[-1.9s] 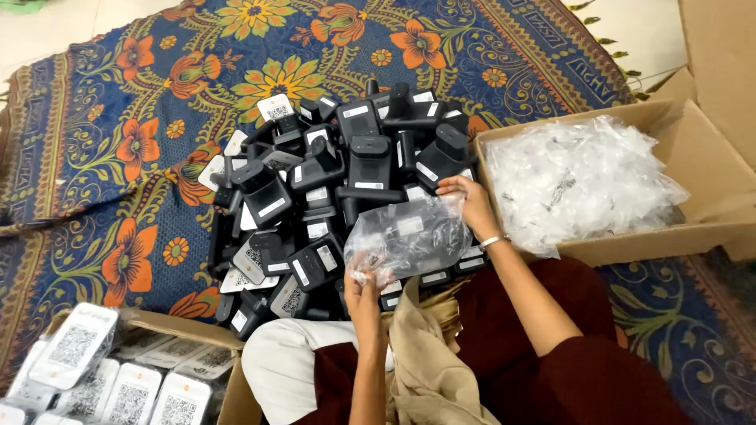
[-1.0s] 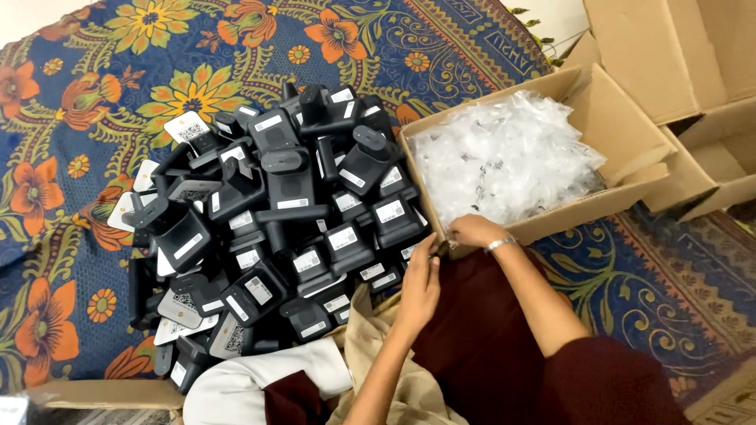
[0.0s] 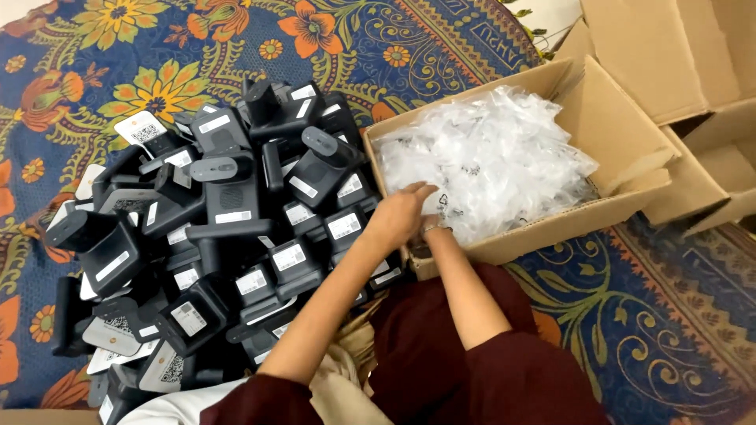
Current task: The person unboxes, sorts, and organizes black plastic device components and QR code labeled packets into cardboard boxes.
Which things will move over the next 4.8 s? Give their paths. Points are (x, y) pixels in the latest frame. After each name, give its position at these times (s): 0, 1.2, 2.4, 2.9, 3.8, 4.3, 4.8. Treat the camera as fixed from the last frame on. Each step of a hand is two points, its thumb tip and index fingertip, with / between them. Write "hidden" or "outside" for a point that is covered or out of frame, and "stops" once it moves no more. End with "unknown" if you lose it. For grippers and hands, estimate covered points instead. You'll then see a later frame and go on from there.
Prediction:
left hand: (427, 211)/(433, 189) (435, 222)/(404, 200) (166, 300)/(116, 270) outside outside outside outside
right hand: (412, 240)/(409, 236) (425, 166)/(427, 147) (242, 259)/(233, 249) outside outside outside (214, 377)/(179, 378)

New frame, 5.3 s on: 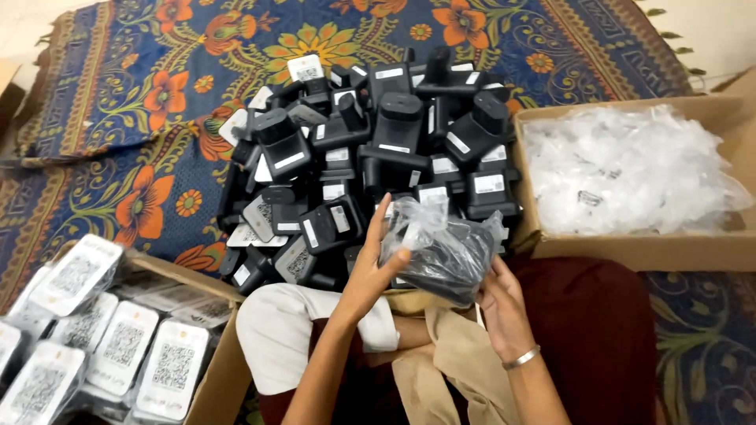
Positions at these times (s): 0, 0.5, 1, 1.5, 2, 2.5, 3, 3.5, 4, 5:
black QR code device: (443, 254) (409, 207) (447, 185) (479, 174) (505, 173) (509, 170) (506, 171) (501, 179) (448, 186) (325, 206)
clear plastic bag: (438, 247) (409, 199) (451, 175) (488, 161) (518, 162) (529, 160) (517, 161) (512, 171) (476, 178) (458, 139)
left hand: (412, 252)/(392, 202) (364, 197)/(365, 180) (406, 174)/(407, 159) (431, 146)/(428, 133) (492, 168)/(499, 146) (489, 146)/(490, 140) (474, 159)/(476, 131) (492, 163)/(467, 146) (448, 165)/(431, 158) (345, 175)/(304, 153)
right hand: (485, 272)/(479, 247) (459, 204)/(454, 186) (484, 187)/(469, 179) (519, 176)/(504, 167) (532, 171)/(514, 164) (532, 174)/(518, 165) (548, 172)/(533, 160) (538, 177)/(530, 166) (504, 185)/(493, 180) (522, 175)/(511, 175)

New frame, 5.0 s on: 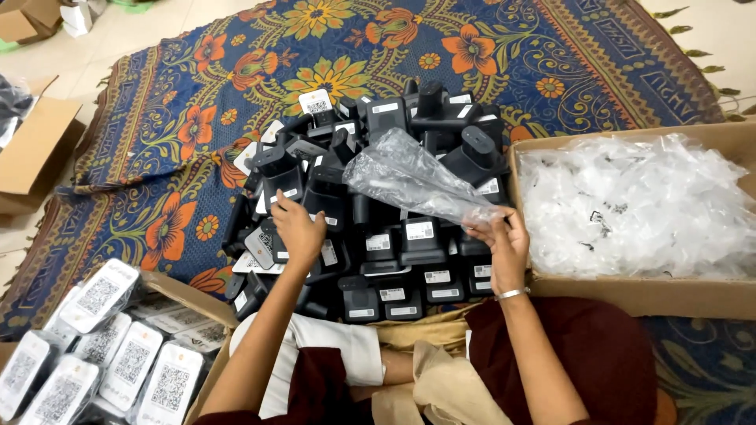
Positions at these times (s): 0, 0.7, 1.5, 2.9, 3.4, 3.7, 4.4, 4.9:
black QR code device: (305, 242) (280, 240) stops
clear plastic bag: (416, 179) (555, 247) hidden hidden hidden hidden hidden hidden
black QR code device: (100, 295) (100, 295) (100, 295) (100, 295) (100, 295) (100, 295) (80, 300) (110, 295)
clear plastic bag: (104, 297) (104, 297) (104, 297) (104, 297) (104, 297) (104, 297) (86, 301) (116, 296)
left hand: (321, 212)/(278, 192) (563, 232)/(585, 201) (541, 237)/(550, 224) (556, 232)/(566, 207) (418, 241)/(429, 217) (241, 247)/(212, 222) (122, 305)/(63, 279) (131, 310)/(89, 276)
right hand: (498, 213)/(488, 212) (556, 230)/(554, 224) (598, 204)/(679, 190) (564, 212)/(570, 200) (423, 259)/(433, 239) (275, 291)/(272, 269) (136, 371)/(147, 338) (134, 359)/(143, 330)

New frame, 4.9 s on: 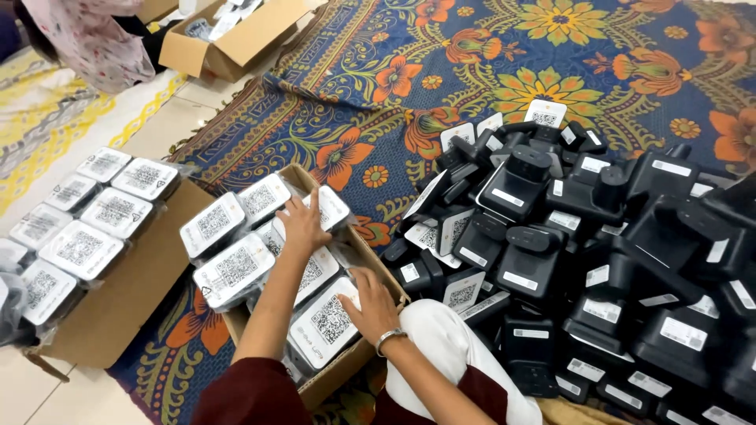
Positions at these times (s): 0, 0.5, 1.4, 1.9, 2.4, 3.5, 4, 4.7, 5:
black QR code device: (317, 211) (501, 257) outside outside outside outside outside outside outside
clear plastic bag: (320, 215) (511, 265) outside outside outside outside outside outside outside
left hand: (325, 235)/(312, 186) (494, 260)/(472, 206) outside outside outside outside outside outside outside
right hand: (340, 296)/(354, 271) (539, 325)/(541, 296) outside/(689, 323) (717, 352)/(681, 335) (723, 354)/(681, 329) (706, 351)/(679, 317) (687, 349)/(673, 324) (679, 339)/(674, 323) (711, 350)/(690, 320)

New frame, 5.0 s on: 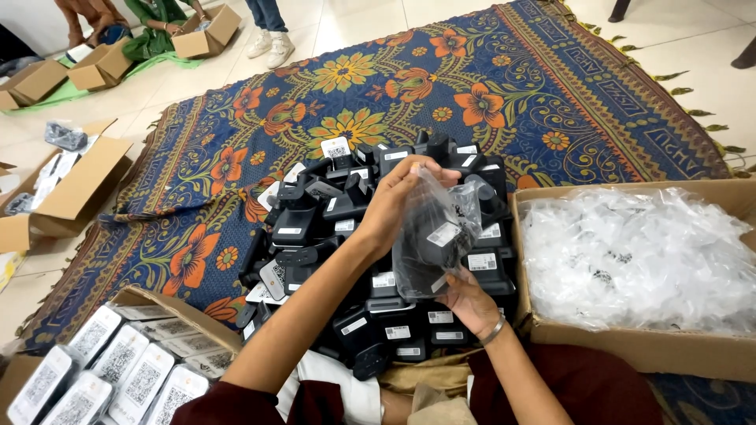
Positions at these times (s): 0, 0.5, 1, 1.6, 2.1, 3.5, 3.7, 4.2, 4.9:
black QR code device: (432, 251) (427, 252) (429, 257) (447, 255) (429, 251) (395, 172) (382, 178) stops
clear plastic bag: (435, 234) (427, 225) (407, 230) (394, 260) (361, 252) (380, 217) (450, 213) (558, 251) hidden
left hand: (418, 164)/(437, 169) (404, 154)/(422, 156) (382, 166)/(392, 170) (440, 238)/(415, 192) (416, 227)/(391, 219) (418, 152)/(392, 126) (487, 150)/(480, 127) (588, 236)/(593, 213) (536, 300)/(543, 286)
right hand: (450, 277)/(440, 261) (445, 280)/(441, 262) (449, 273)/(444, 261) (454, 272)/(449, 260) (446, 280)/(437, 262) (449, 276)/(442, 249) (460, 269)/(471, 229) (604, 254)/(616, 231) (548, 301)/(566, 283)

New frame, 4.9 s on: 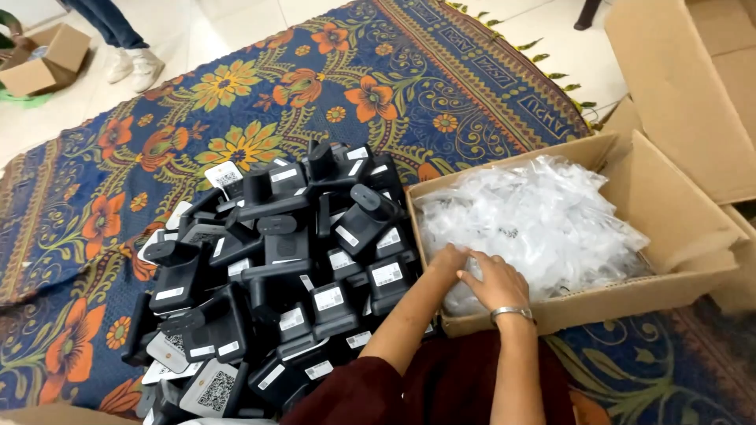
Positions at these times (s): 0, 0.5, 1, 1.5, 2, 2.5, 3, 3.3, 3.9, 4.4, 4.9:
QR code device in plastic wrap: outside outside outside outside outside outside outside (158, 325) (267, 269) (277, 243) (270, 245)
left hand: (461, 269)/(465, 254) (465, 267)/(469, 253) (434, 287)/(457, 262) (225, 315)/(225, 274) outside outside outside (154, 337)/(103, 297) (263, 282)/(222, 233) (196, 244)/(221, 230) (225, 241)/(209, 241)
right hand: (460, 275)/(474, 253) (466, 300)/(464, 292) (460, 285)/(464, 283) (244, 339)/(237, 305) outside outside outside (226, 320)/(204, 326) (322, 267)/(317, 230) (339, 254)/(345, 212) (337, 254)/(347, 211)

